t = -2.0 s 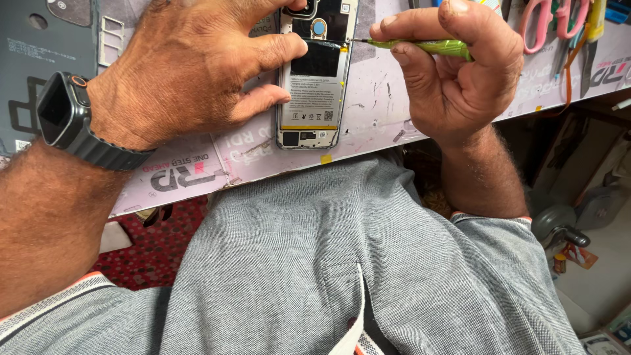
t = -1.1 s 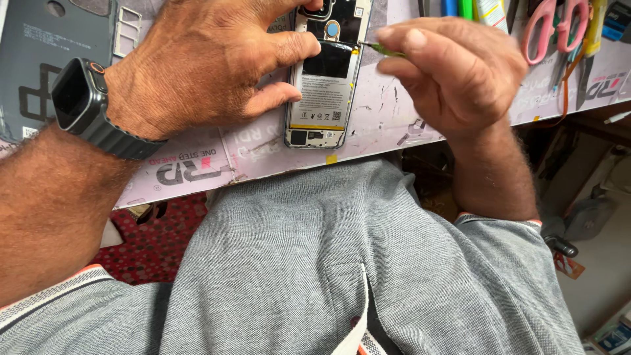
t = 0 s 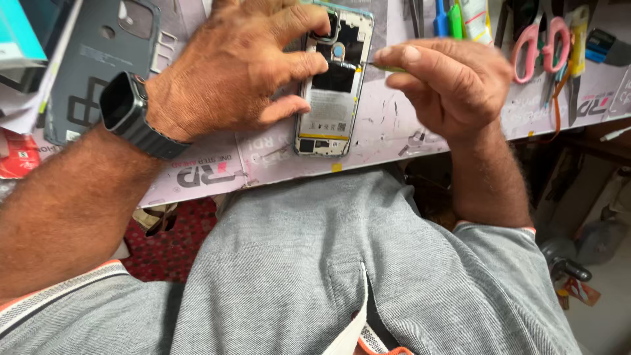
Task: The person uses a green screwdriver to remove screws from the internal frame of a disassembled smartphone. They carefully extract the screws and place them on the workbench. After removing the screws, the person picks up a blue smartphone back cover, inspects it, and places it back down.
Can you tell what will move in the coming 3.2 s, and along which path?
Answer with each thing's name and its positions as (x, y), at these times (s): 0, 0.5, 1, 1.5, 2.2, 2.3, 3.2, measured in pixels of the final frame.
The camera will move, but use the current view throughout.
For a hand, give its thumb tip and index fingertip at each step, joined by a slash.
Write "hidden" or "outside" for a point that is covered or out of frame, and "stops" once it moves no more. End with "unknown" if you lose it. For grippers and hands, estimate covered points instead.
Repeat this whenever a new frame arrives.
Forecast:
left hand: (306, 114)/(318, 72) (300, 109)/(318, 68) (303, 113)/(324, 62) (304, 115)/(328, 64) (305, 116)/(327, 68) (306, 115)/(328, 66) (299, 108)/(320, 56)
right hand: (387, 83)/(404, 49) (394, 79)/(409, 49) (385, 80)/(405, 51) (391, 80)/(386, 66) (396, 72)/(407, 49) (393, 73)/(400, 50) (387, 61)/(398, 36)

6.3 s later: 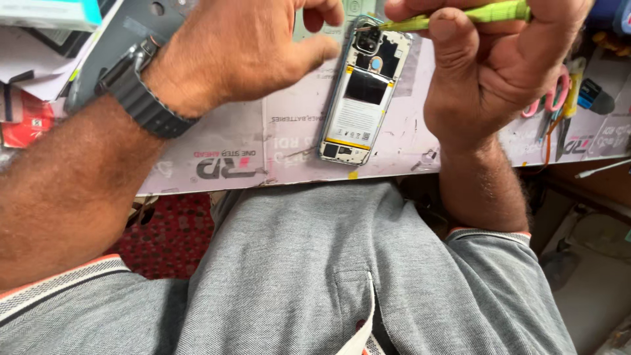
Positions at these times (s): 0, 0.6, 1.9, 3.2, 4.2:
green screwdriver: (458, 17) (476, 32) (488, 38) (429, 42) (425, 43)
left hand: (341, 55)/(328, 26) (348, 40)/(343, 42) (338, 59)/(345, 26) (331, 89)/(354, 44) (333, 91)/(355, 46)
right hand: (440, 20)/outside (457, 45)/outside (475, 45)/outside (425, 50)/(447, 16) (417, 50)/(436, 14)

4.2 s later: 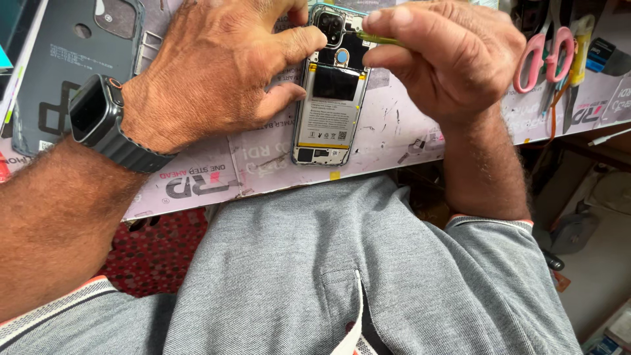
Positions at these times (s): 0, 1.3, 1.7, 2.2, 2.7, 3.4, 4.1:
green screwdriver: (385, 40) (393, 36) (388, 34) (372, 40) (383, 43) (381, 40) (390, 40)
left hand: (301, 94)/(316, 44) (300, 97)/(316, 44) (300, 95)/(318, 44) (300, 94)/(319, 41) (313, 102)/(296, 34) (295, 100)/(312, 44) (302, 94)/(312, 41)
right hand: (377, 48)/(391, 7) (383, 50)/(394, 7) (370, 53)/(385, 18) (376, 49)/(381, 14) (390, 41)/(394, 16) (390, 40)/(390, 10) (388, 46)/(384, 13)

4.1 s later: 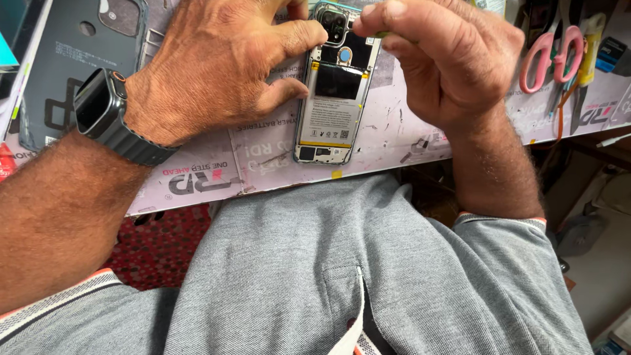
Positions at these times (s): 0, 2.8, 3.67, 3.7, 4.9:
green screwdriver: (392, 35) (352, 30) (366, 40) (368, 41) (451, 46)
opened smartphone with exposed battery: (336, 86) (351, 92) stops
left hand: (305, 92)/(316, 39) (277, 62)/(277, 24) (291, 59)/(285, 60) (293, 58)/(286, 58) (324, 70)/(306, 63)
right hand: (390, 42)/(386, 9) (378, 9)/outside (377, 31)/outside (379, 30)/outside (488, 49)/outside

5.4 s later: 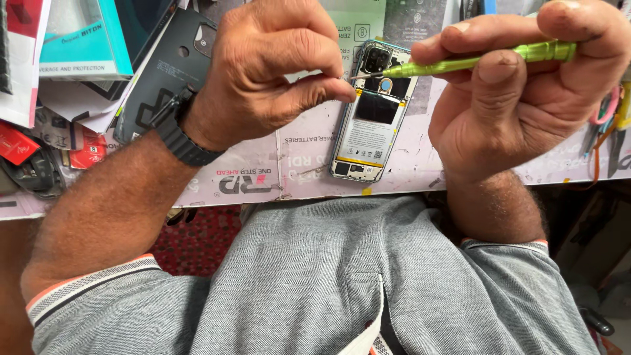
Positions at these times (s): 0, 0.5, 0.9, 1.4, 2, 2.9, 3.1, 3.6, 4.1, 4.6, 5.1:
green screwdriver: (468, 63) (459, 67) (452, 66) (445, 63) (454, 41) (394, 66) (393, 68) (391, 66) (355, 70) stops
left hand: (348, 95)/(327, 78) (351, 104)/(330, 83) (347, 93)/(327, 80) (349, 84)/(321, 76) (336, 122)/(336, 79) (327, 94)/(314, 90) (325, 97)/(316, 90) (326, 101)/(314, 89) (328, 112)/(316, 90) (329, 113)/(324, 87) (334, 117)/(326, 87)
right hand: (501, 65)/(558, 13) (480, 72)/(537, 20) (470, 72)/(522, 24) (464, 68)/(511, 27) (465, 46)/outside (391, 72)/(416, 35) (389, 73)/(412, 35) (390, 72)/(412, 34) (365, 88)/(369, 52) (363, 79)/(362, 59) (370, 72)/(366, 54)

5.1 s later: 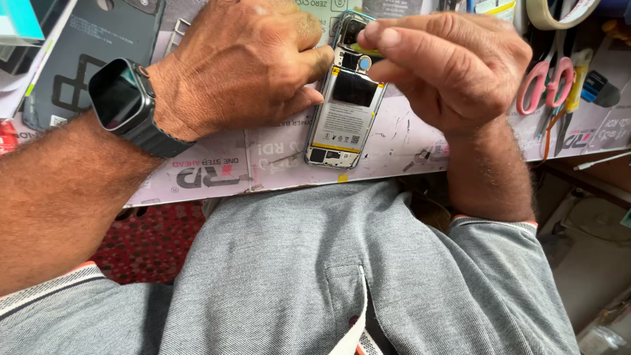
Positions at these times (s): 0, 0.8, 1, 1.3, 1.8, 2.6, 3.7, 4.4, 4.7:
green screwdriver: (365, 49) (370, 46) (366, 50) (371, 49) (375, 49) (362, 50) hidden (384, 46) hidden
left hand: (320, 98)/(313, 63) (315, 100)/(315, 62) (319, 102)/(314, 61) (317, 103)/(316, 61) (316, 108)/(308, 68) (314, 104)/(300, 68) (315, 102)/(305, 59) stops
right hand: (379, 48)/(383, 25) (364, 73)/(370, 40) (366, 75)/(378, 42) (374, 66)/(381, 26) (371, 65)/(384, 21) (368, 62)/(381, 23) (369, 51)/(369, 31) (363, 55)/(377, 27) (373, 52)/(383, 23)

